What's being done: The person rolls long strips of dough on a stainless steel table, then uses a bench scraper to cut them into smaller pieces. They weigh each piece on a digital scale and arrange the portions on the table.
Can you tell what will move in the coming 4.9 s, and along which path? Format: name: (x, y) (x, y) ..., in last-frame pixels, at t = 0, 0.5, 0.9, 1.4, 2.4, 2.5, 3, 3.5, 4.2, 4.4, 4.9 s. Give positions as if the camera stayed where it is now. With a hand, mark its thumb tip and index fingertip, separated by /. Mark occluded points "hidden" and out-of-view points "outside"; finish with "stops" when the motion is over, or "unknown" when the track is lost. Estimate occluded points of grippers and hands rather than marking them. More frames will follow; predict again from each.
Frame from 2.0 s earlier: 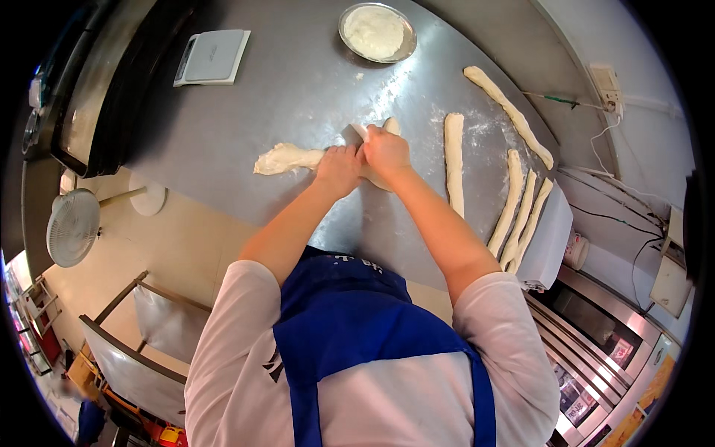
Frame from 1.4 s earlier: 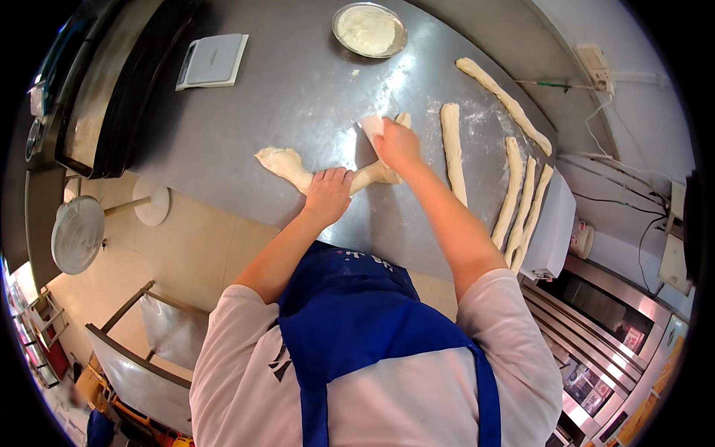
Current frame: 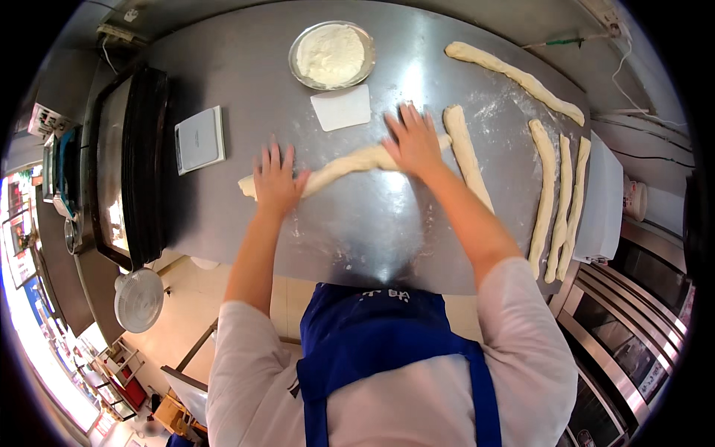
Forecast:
long dough strip: (349, 163) (351, 202) (343, 212) (356, 207) (337, 190) (341, 174) (358, 229) (370, 239) (415, 225) (476, 169) (499, 146)
left hand: (305, 173)/(289, 148) (308, 182)/(290, 153) (299, 246)/(278, 222) (294, 221)/(281, 202) (289, 196)/(271, 177) (270, 169)/(253, 153) (293, 238)/(283, 215) (303, 260)/(298, 238) (329, 196)/(343, 198) (422, 124)/(424, 130) (401, 102)/(385, 86)
right hand: (387, 141)/(389, 114) (349, 77)/(347, 71) (366, 72)/(367, 68) (301, 193)/(301, 189) (341, 167)/(349, 135) (343, 140)/(348, 109) (399, 211)/(409, 204) (421, 260)/(435, 237) (472, 243)/(462, 225) (514, 241)/(508, 217) (505, 231)/(521, 209)

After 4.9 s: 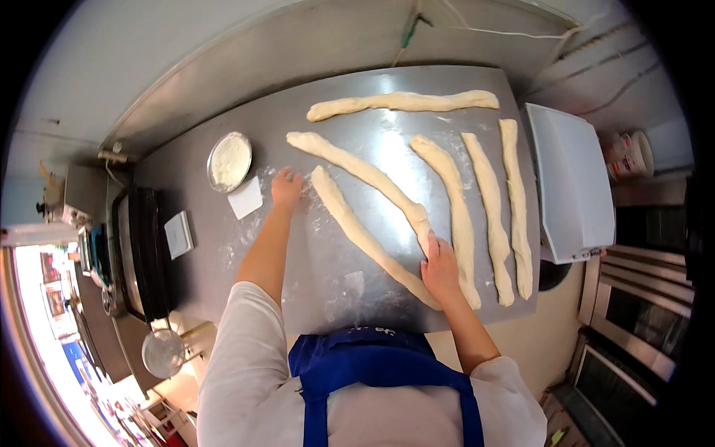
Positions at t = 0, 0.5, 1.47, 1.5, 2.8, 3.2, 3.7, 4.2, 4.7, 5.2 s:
white plastic bench scraper: (245, 198) (261, 200) (237, 325) (237, 325) (285, 326) (298, 257) (315, 225) (287, 219) (252, 254) (364, 214)
left hand: (297, 176)/(286, 167) (268, 205)/(241, 213) (204, 285)/(207, 281) (202, 285)/(205, 282) (233, 289)/(232, 284) stops
right hand: (424, 262)/(433, 233) (391, 244)/(391, 221) (252, 329)/(247, 321) (251, 331)/(246, 322) (289, 328)/(281, 315) (306, 266)/(302, 255) (322, 234)/(319, 226) (292, 223)/(291, 221) (254, 252)/(253, 249) (309, 205)/(312, 179)

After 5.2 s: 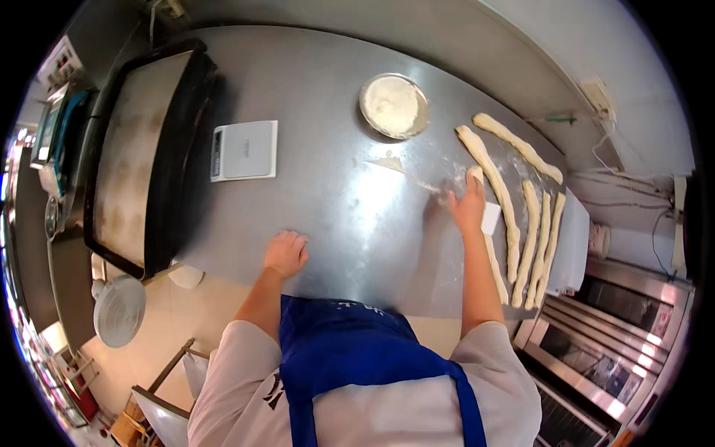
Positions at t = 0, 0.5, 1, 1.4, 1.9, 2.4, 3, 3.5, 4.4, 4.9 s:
white plastic bench scraper: (488, 218) (488, 218) (488, 218) (488, 218) (488, 218) (478, 216) (488, 234) (352, 211) (330, 232) (253, 184)
metal bowl of flour: (393, 106) (348, 83) (305, 71) stops
digital kitchen scale: (245, 151) (245, 151) (242, 152) (243, 173) (344, 220) (349, 222) (285, 238) (274, 226) (371, 222) (370, 220)
left hand: (303, 249)/(304, 242) (305, 253)/(306, 247) (303, 254)/(304, 246) (307, 252)/(308, 244) (304, 236)/(292, 211) (321, 235)/(318, 229) (250, 252)/(258, 251) (253, 249)/(253, 241) (318, 247)/(323, 250) (255, 197)/(263, 199)
right hand: (451, 192)/(469, 173) (363, 96)/(389, 89) (245, 150)/(279, 128) (226, 176)/(228, 156) (346, 239)/(357, 214) (476, 228)/(493, 233) (498, 232)/(496, 232) (365, 217)/(365, 212) (338, 235)/(334, 234) (394, 239)/(405, 231)

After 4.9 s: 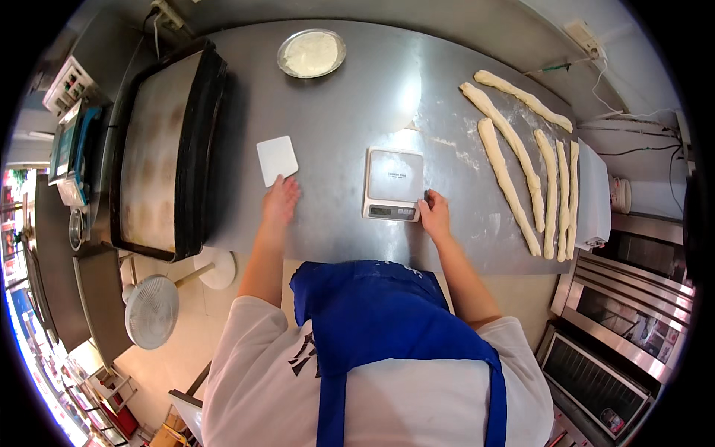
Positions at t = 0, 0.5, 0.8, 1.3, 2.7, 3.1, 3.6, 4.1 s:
digital kitchen scale: (393, 184) (402, 175) (409, 174) (392, 183) (392, 183) (392, 183) (380, 177) (363, 169)
left hand: (280, 175)/(287, 178) (275, 238)/(272, 230) (164, 280)/(162, 280) (132, 284)/(133, 284) (200, 294)/(193, 297) (338, 234)/(332, 221) (347, 202)/(343, 201) (332, 195)/(321, 193)
right hand: (420, 200)/(429, 192) (423, 195)/(428, 186) (432, 200)/(442, 185) (432, 220)/(433, 196) (419, 245)/(424, 228) (425, 227)/(433, 220) (389, 208)/(406, 202) (517, 238)/(532, 234)

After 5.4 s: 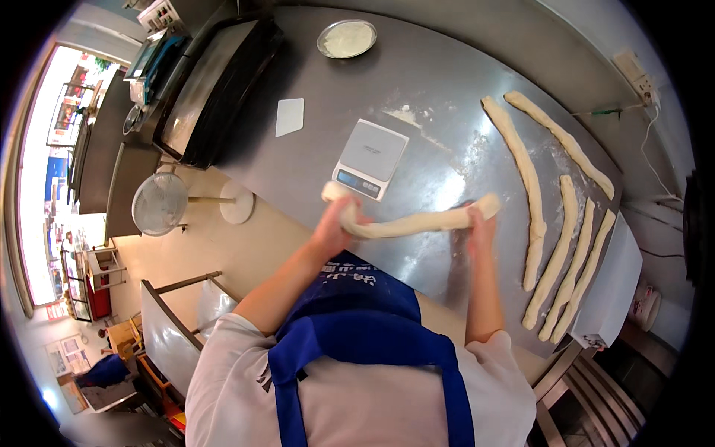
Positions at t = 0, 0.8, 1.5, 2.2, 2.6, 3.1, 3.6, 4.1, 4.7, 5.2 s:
long dough strip: (408, 225) (294, 169) (292, 190) (300, 189) (298, 187) (293, 191) (294, 193) (290, 193) (292, 194) (302, 195)
small dough piece: hidden hidden hidden hidden hidden (332, 214) (359, 148) stops
left hand: (343, 192)/(360, 204) (319, 204)/(326, 190) (300, 149)/(300, 132) (333, 217)/(335, 204) (338, 219)/(340, 217) (340, 217)/(337, 210) (327, 214)/(332, 194) (324, 216)/(331, 198) (323, 213)/(324, 195) (331, 215)/(338, 209)
right hand: (470, 209)/(478, 199) (334, 216)/(341, 200) (352, 218)/(355, 206) (350, 225)/(358, 219) (350, 214)/(353, 210) (338, 221)/(340, 220) (419, 169)/(427, 144) (396, 113)/(390, 92) (467, 191)/(490, 183) (349, 217)/(355, 195)

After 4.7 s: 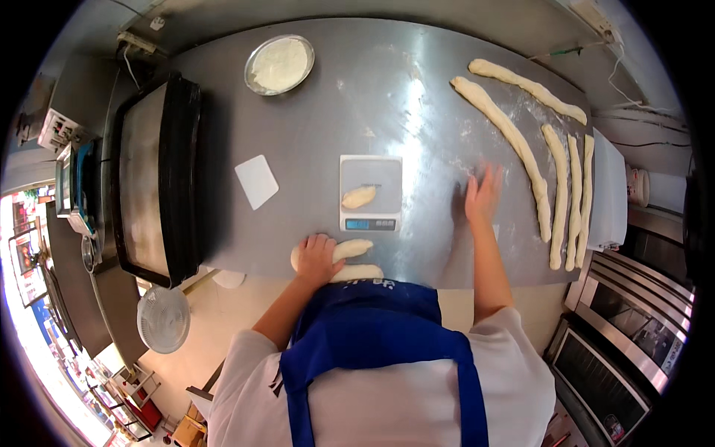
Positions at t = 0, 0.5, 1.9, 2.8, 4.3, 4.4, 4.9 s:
long dough strip: (299, 258) (310, 259) (308, 256) (307, 258) (314, 256) (336, 268) (342, 270)
small dough piece: (359, 197) (359, 197) (359, 197) (405, 146) (421, 153) stops
left hand: (340, 262)/(333, 246) (355, 266)/(356, 254) (369, 261)/(365, 245) (359, 259)/(353, 246) (364, 255)/(357, 235) (350, 253)/(343, 235) (362, 249)/(360, 248)
right hand: (466, 180)/(483, 164) (375, 261)/(372, 240) (395, 245)/(394, 237) (401, 155)/(408, 143) (356, 208)/(354, 184) (351, 231)/(343, 214) (371, 254)/(368, 243)

